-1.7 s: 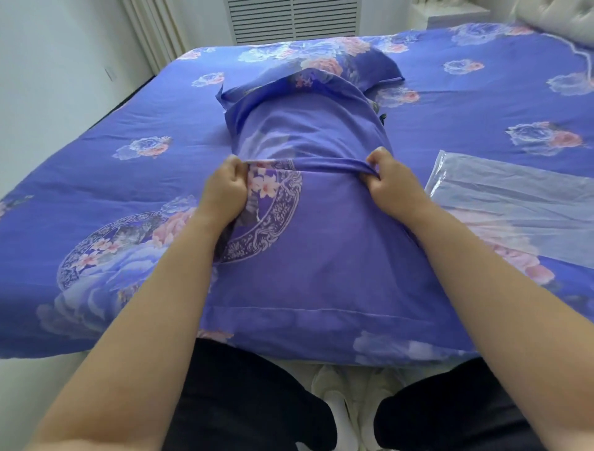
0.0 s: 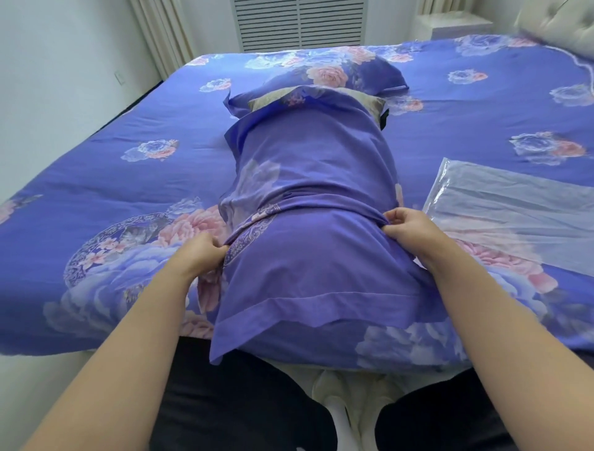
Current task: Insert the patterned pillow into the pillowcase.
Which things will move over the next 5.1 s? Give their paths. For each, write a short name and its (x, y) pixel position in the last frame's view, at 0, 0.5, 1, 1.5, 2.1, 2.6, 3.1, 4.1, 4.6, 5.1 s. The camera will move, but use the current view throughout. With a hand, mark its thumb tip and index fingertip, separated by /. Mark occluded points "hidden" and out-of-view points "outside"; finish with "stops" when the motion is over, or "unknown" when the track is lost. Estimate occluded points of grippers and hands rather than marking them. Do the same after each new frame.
purple floral pillowcase: (317, 209) (326, 215) (335, 221) (331, 199) (325, 209) (324, 222) (329, 215) (325, 249) (327, 248) (333, 256)

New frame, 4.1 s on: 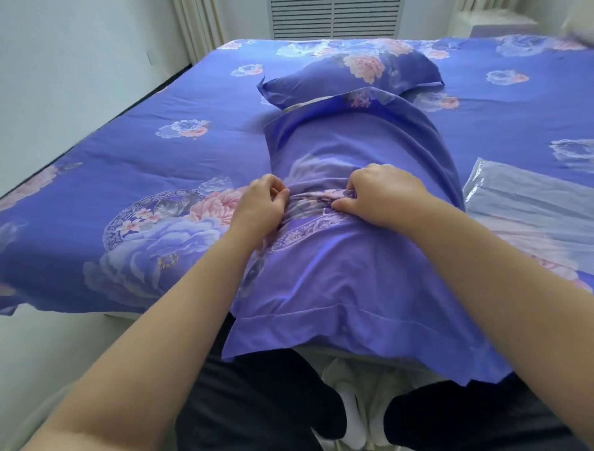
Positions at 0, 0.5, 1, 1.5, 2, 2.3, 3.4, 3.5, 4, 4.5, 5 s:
purple floral pillowcase: (362, 232) (368, 230) (374, 238) (368, 220) (359, 221) (365, 220) (364, 197) (357, 191) (360, 205) (369, 202) (373, 203)
dark gold-patterned pillow: hidden hidden hidden hidden (450, 125) (456, 124) (461, 108) (451, 109) (448, 116) (463, 114) (446, 115)
left hand: (286, 190)/(284, 195) (371, 312)/(354, 297) (344, 289)/(349, 302) (345, 302)/(337, 284) (449, 308)/(447, 314) (455, 332)/(457, 289) (420, 304)/(413, 301) (417, 279)/(405, 279) (417, 284)/(424, 296) (396, 299)/(400, 315) (417, 271)/(423, 282)
right hand: (332, 200)/(352, 192) (331, 189)/(340, 189) (314, 192)/(339, 197) (354, 163)/(375, 163) (440, 234)/(448, 228) (439, 244)/(442, 234) (414, 151)/(444, 183) (414, 139)/(441, 170) (425, 171)/(426, 179) (418, 125)/(437, 148) (444, 235)/(435, 227)

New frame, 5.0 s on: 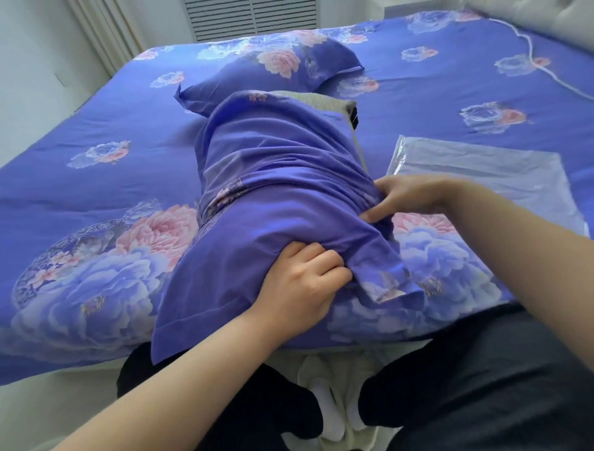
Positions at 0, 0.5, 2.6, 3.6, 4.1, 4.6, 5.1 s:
purple floral pillowcase: (283, 205) (285, 192) (253, 256) (240, 244) (243, 245) (253, 235) (250, 227)
dark gold-patterned pillow: (329, 107) (330, 101) (212, 119) (199, 133) (203, 132) (207, 130) (212, 128)
left hand: (330, 266)/(339, 275) (322, 239)/(331, 249) (165, 220)/(182, 215) (209, 294)/(194, 278) (181, 250)/(172, 279) (199, 218)/(179, 243) (205, 210)/(185, 227)
right hand: (358, 222)/(352, 216) (341, 182)/(336, 189) (190, 183)/(193, 160) (266, 216)/(279, 219) (272, 244)/(275, 218) (262, 202)/(282, 212) (277, 186)/(292, 187)

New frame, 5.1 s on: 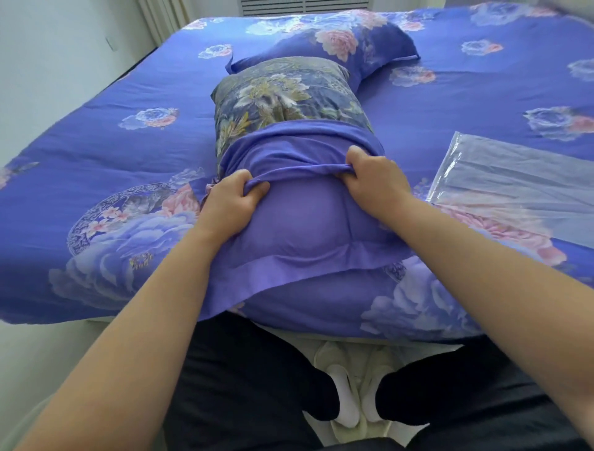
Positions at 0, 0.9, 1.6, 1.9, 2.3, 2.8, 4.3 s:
purple floral pillowcase: (306, 205) (317, 208) (320, 205) (306, 198) (305, 218) (324, 217) (408, 192)
dark gold-patterned pillow: (286, 98) (291, 95) (291, 91) (291, 90) (291, 97) (285, 101) (275, 129)
left hand: (264, 182)/(245, 195) (247, 185)/(239, 203) (239, 191)/(237, 206) (235, 197)/(238, 214) (224, 220)/(223, 226) (272, 205)/(286, 213) (351, 185)/(317, 171)
right hand: (338, 166)/(354, 169) (368, 190)/(377, 193) (357, 162)/(369, 171) (329, 141)/(344, 150) (344, 168)/(358, 175) (368, 157)/(379, 165) (429, 212)/(419, 229)

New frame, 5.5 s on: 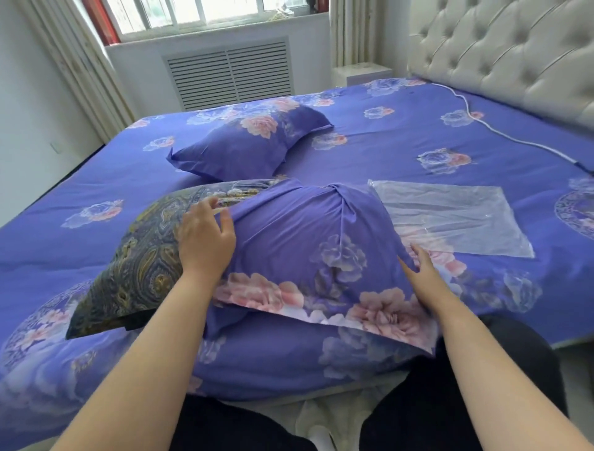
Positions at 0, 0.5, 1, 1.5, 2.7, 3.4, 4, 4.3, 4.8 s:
purple floral pillowcase: (316, 260) (331, 269) (331, 264) (325, 262) (310, 249) (296, 247) (297, 264) (296, 263) (284, 264)
dark gold-patterned pillow: (153, 256) (170, 256) (166, 256) (135, 239) (133, 236) (116, 278) (132, 273) (135, 273) (116, 277)
left hand: (225, 210)/(214, 199) (256, 221)/(244, 234) (238, 235)/(233, 252) (296, 166)/(274, 172) (199, 185)/(192, 206) (182, 206)/(180, 219) (186, 266)/(187, 285) (182, 301)/(190, 307) (147, 285)/(147, 294)
right hand: (392, 256)/(405, 243) (396, 202)/(387, 228) (370, 145)/(362, 181) (369, 143)/(387, 178) (363, 159)/(372, 171) (392, 212)/(384, 234) (392, 236)/(384, 243) (398, 237)/(398, 254) (397, 225)/(391, 252)

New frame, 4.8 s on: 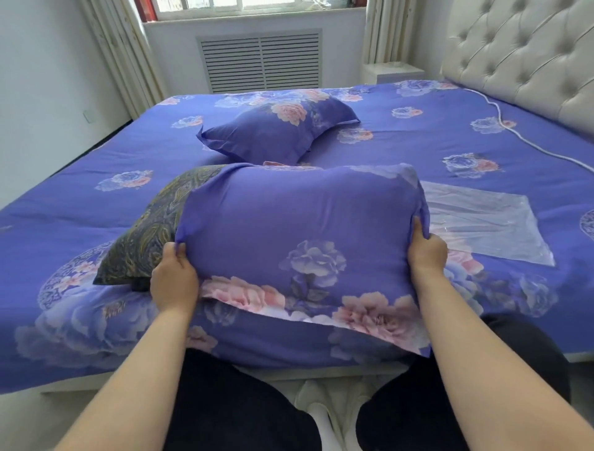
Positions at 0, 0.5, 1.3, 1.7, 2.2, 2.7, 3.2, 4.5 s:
purple floral pillowcase: (306, 242) (307, 243) (300, 232) (306, 240) (301, 231) (332, 228) (339, 262) (303, 159)
dark gold-patterned pillow: (153, 232) (152, 223) (148, 237) (149, 229) (155, 232) (68, 170) (145, 218) (315, 290)
left hand: (178, 246)/(176, 255) (182, 236)/(171, 232) (200, 206)/(199, 216) (185, 225)/(172, 221) (194, 255)/(199, 264) (175, 72)/(176, 96) (320, 202)/(264, 157) (226, 181)/(227, 194)
right hand: (419, 217)/(410, 243) (417, 224)/(433, 241) (328, 227)/(354, 195) (293, 285)/(298, 226) (323, 274)/(314, 267) (350, 134)/(367, 134) (355, 164)/(358, 163) (304, 102)/(296, 105)

